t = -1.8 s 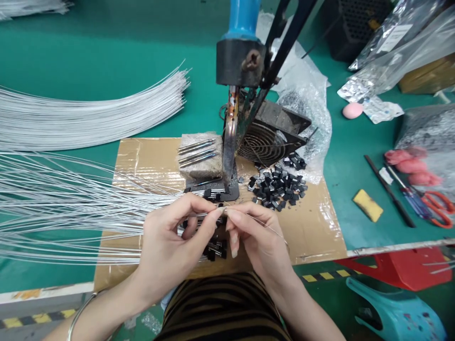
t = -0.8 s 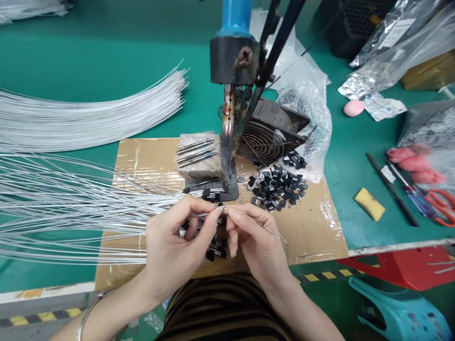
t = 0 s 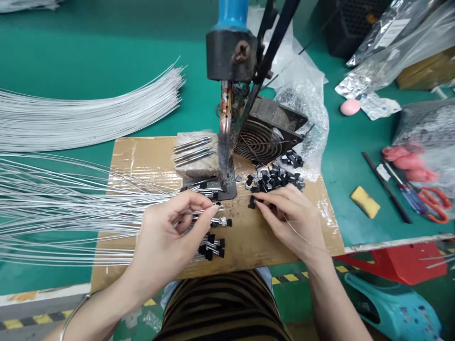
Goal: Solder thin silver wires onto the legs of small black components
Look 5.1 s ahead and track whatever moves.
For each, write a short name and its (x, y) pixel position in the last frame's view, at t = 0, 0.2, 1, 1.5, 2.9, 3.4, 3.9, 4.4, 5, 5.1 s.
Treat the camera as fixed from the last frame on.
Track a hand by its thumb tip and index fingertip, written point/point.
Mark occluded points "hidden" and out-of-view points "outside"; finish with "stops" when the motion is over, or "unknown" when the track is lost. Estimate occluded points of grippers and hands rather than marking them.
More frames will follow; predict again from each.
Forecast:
thin solder wire: (296, 232) (295, 226) (278, 229) (291, 229) (271, 232) (271, 232) (270, 232) (269, 232) (264, 222) (260, 219)
small bunch of silver wires: (200, 212) (199, 212) (201, 213) (201, 213) (201, 218) (200, 218) (199, 218) (199, 217) (195, 199) (195, 197)
small black component: (252, 199) (252, 199) (248, 200) (246, 207) (229, 214) (228, 214) (228, 214) (227, 213) (222, 192) (222, 190)
left hand: (210, 210)/(211, 212) (211, 212)/(213, 211) (213, 212)/(216, 216) (213, 212)/(216, 216) (219, 215)/(222, 222) (220, 215)/(222, 222) (219, 214)/(222, 223) (220, 214)/(221, 223) (215, 197)/(213, 204) (215, 194)/(213, 203)
right hand: (262, 201)/(252, 197) (260, 201)/(252, 199) (252, 200)/(246, 195) (248, 206)/(242, 203) (232, 209)/(229, 206) (231, 209)/(228, 207) (230, 210)/(226, 208) (230, 209)/(225, 207) (255, 205)/(253, 217) (253, 202)/(253, 220)

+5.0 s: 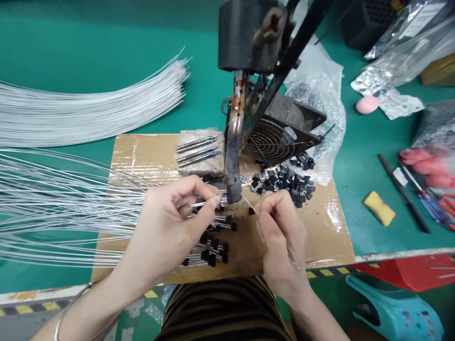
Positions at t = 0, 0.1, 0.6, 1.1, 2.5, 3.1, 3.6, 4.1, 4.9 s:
thin solder wire: (272, 230) (268, 227) (267, 225) (271, 230) (271, 234) (271, 234) (270, 235) (269, 236) (264, 241)
small bunch of silver wires: (198, 204) (198, 202) (198, 194) (199, 194) (197, 197) stops
left hand: (220, 201)/(217, 209) (219, 198)/(217, 208) (220, 190)/(219, 197) (219, 193)/(220, 198) (219, 193)/(220, 200) (219, 195)/(219, 202) (219, 194)/(218, 203) (220, 195)/(219, 202) (219, 197)/(219, 205)
right hand: (262, 211)/(260, 224) (261, 207)/(260, 228) (248, 208)/(255, 221) (249, 208)/(256, 222) (247, 209)/(254, 223) (246, 208)/(254, 221) (245, 208)/(254, 220) (245, 209)/(252, 221) (242, 215)/(244, 220)

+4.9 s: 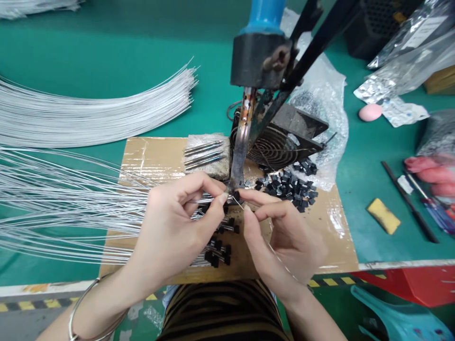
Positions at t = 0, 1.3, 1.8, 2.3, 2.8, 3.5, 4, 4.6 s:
thin solder wire: (267, 242) (265, 243) (265, 243) (265, 244) (267, 244) (314, 208) (327, 215) (322, 217)
small bunch of silver wires: (204, 200) (204, 200) (204, 200) (204, 201) (203, 203) (197, 208) hidden hidden
small black component: (236, 195) (236, 196) (236, 196) (236, 197) (234, 199) (224, 202) hidden hidden
small bunch of silver wires: hidden hidden hidden hidden hidden hidden (149, 120) (97, 125)
left hand: (224, 199)/(225, 207) (224, 198)/(225, 206) (225, 198)/(226, 206) (224, 198)/(225, 206) (222, 202)/(223, 209) (199, 217)/(207, 210) (159, 119)/(155, 120) (126, 116)/(123, 121)
right hand: (246, 217)/(249, 222) (242, 216)/(247, 220) (242, 216)/(246, 220) (242, 215)/(245, 219) (243, 216)/(244, 224) (347, 205)/(300, 195) (349, 206)/(310, 209) (340, 206)/(308, 212)

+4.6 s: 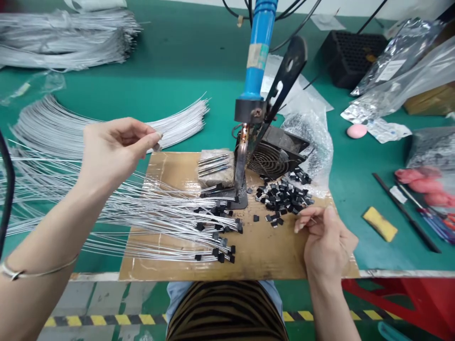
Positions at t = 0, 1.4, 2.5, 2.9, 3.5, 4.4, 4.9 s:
thin solder wire: (315, 219) (310, 220) (266, 249) (264, 244) (262, 246) (266, 239) (266, 239)
small bunch of silver wires: (142, 143) (136, 147) (205, 233) (207, 231) (213, 232) (213, 223) (213, 223)
left hand: (162, 136)/(158, 140) (155, 140)/(150, 144) (184, 228)/(176, 239) (188, 227)/(178, 239) (232, 232)/(226, 244) (228, 220)/(227, 230) (227, 219)/(226, 229)
right hand: (329, 208)/(303, 215) (319, 208)/(298, 215) (230, 238)/(235, 250) (235, 232)/(238, 243) (235, 234)/(238, 242) (238, 225)/(234, 230) (240, 225)/(237, 230)

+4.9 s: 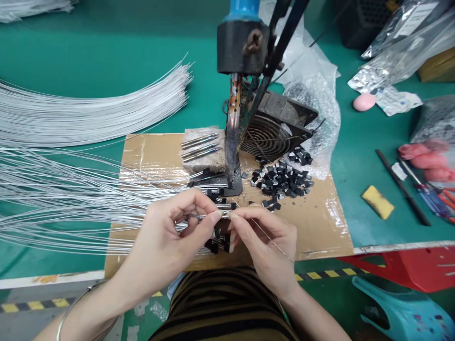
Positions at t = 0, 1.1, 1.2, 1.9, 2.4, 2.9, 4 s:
thin solder wire: (263, 231) (264, 227) (264, 227) (265, 227) (265, 229) (267, 221) (267, 221)

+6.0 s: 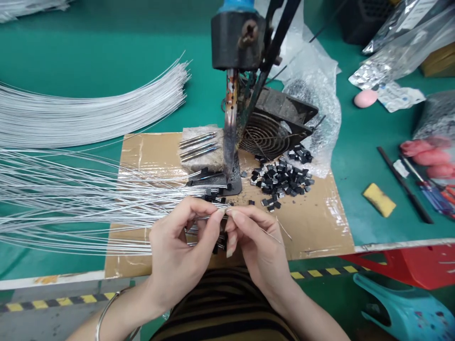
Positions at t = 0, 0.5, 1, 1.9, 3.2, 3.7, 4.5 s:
thin solder wire: (267, 221) (326, 239) (312, 238) (278, 230) (276, 227) (272, 229) (273, 230)
small black component: (266, 202) (266, 202) (266, 202) (234, 209) (233, 206) (231, 209) (233, 205)
right hand: (233, 213)/(229, 214) (286, 204)/(286, 200) (282, 203)/(281, 200) (238, 214)/(235, 213) (238, 204)/(235, 200) (233, 206)/(230, 204) (245, 204)/(233, 195)

